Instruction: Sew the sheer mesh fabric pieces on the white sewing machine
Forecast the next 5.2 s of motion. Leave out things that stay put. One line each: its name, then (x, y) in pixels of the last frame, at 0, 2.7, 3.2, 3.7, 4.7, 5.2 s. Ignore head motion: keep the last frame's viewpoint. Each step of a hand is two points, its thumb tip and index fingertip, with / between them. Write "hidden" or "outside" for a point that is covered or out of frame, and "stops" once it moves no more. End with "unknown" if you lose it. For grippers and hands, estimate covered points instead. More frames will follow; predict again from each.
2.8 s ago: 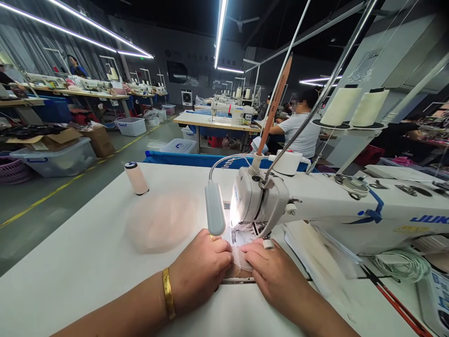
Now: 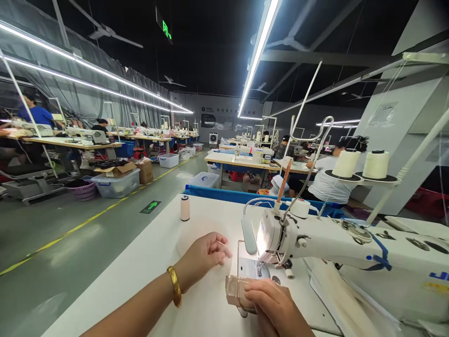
sheer mesh fabric piece: hidden hidden (341, 288) (292, 328) (271, 312) (267, 311)
left hand: (227, 255)/(227, 246) (220, 270)/(233, 263) unknown
right hand: (259, 300)/(245, 299) outside (372, 300)/(361, 302) outside (276, 309)/(272, 282) (272, 309)/(269, 293)

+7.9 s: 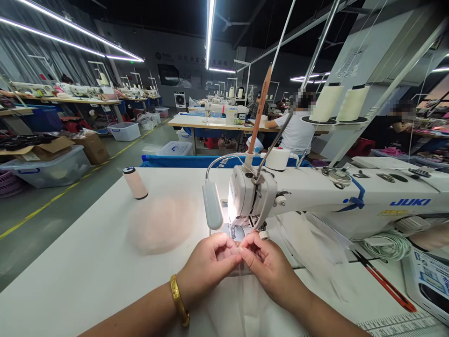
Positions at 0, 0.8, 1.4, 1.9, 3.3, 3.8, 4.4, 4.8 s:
sheer mesh fabric piece: (241, 277) (238, 273) (241, 269) (240, 265) (240, 242) (241, 242) (238, 261) (240, 261)
right hand: (241, 247)/(242, 256) (243, 242)/(241, 246) (249, 244)/(236, 247) (249, 245)/(238, 244) (250, 242)/(247, 256) (251, 239)/(247, 250) (249, 272)/(246, 274) (250, 269)/(247, 272)

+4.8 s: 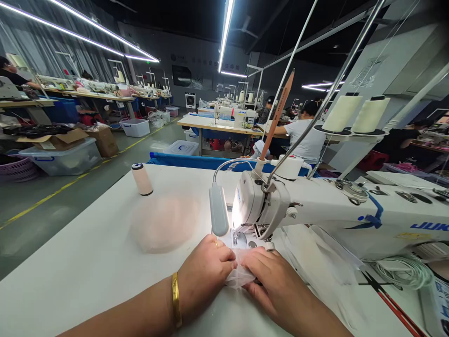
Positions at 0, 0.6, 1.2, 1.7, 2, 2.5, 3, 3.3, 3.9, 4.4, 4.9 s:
sheer mesh fabric piece: (241, 270) (240, 269) (237, 264) (239, 264) (237, 257) (239, 255) (237, 262) (237, 260) (236, 255) (235, 249) (237, 268)
left hand: (235, 262)/(236, 271) (234, 261)/(235, 273) (227, 259)/(235, 266) (227, 265)/(238, 276) (226, 253)/(235, 258) (236, 255)/(231, 268) (223, 264)/(224, 277) (226, 260)/(225, 272) (226, 252)/(225, 264) (225, 248)/(223, 256) (229, 264)/(220, 268)
right hand: (251, 279)/(248, 282) (250, 272)/(246, 279) (250, 268)/(245, 273) (253, 269)/(253, 284) (250, 261)/(246, 271) (248, 256)/(247, 270) (245, 276)/(244, 283) (247, 268)/(243, 277) (249, 261)/(245, 269) (248, 256)/(238, 252) (250, 270)/(233, 268)

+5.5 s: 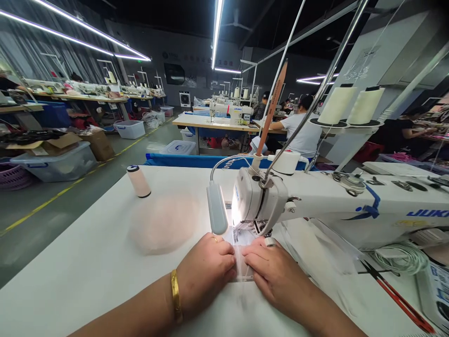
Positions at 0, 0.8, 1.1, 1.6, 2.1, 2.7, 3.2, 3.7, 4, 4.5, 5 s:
sheer mesh fabric piece: (240, 262) (240, 260) (239, 256) (238, 245) (237, 238) (216, 261) (222, 265) (228, 270) (231, 271) (236, 272) (238, 274)
left hand: (233, 263)/(228, 274) (232, 269)/(235, 283) (227, 262)/(228, 278) (224, 254)/(227, 263) (226, 242)/(227, 246) (221, 247)/(222, 249) (222, 293)/(215, 284) (234, 279)/(217, 275) (234, 258)/(220, 266) (241, 257)/(223, 266) (240, 262)/(234, 256)
right hand: (260, 265)/(249, 274) (256, 266)/(247, 278) (256, 264)/(243, 271) (258, 258)/(240, 259) (259, 253)/(238, 240) (224, 275)/(212, 269) unknown

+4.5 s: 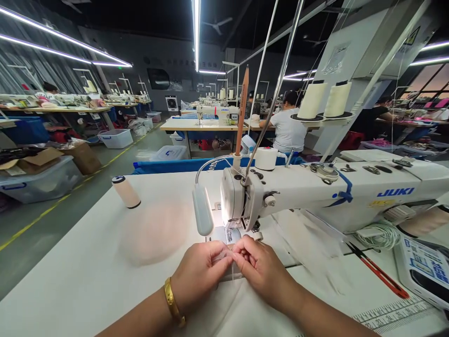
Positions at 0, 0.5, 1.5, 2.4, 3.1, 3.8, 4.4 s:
left hand: (233, 256)/(217, 268) (233, 260)/(228, 256) (234, 265)/(222, 267) (233, 266)/(230, 260) (235, 264)/(231, 260) (225, 253)/(226, 262) (226, 252)/(227, 263)
right hand: (236, 254)/(237, 261) (237, 253)/(239, 265) (238, 255)/(241, 270) (236, 258)/(236, 270) (237, 257)/(239, 268) (237, 247)/(240, 256) (243, 248)/(233, 254)

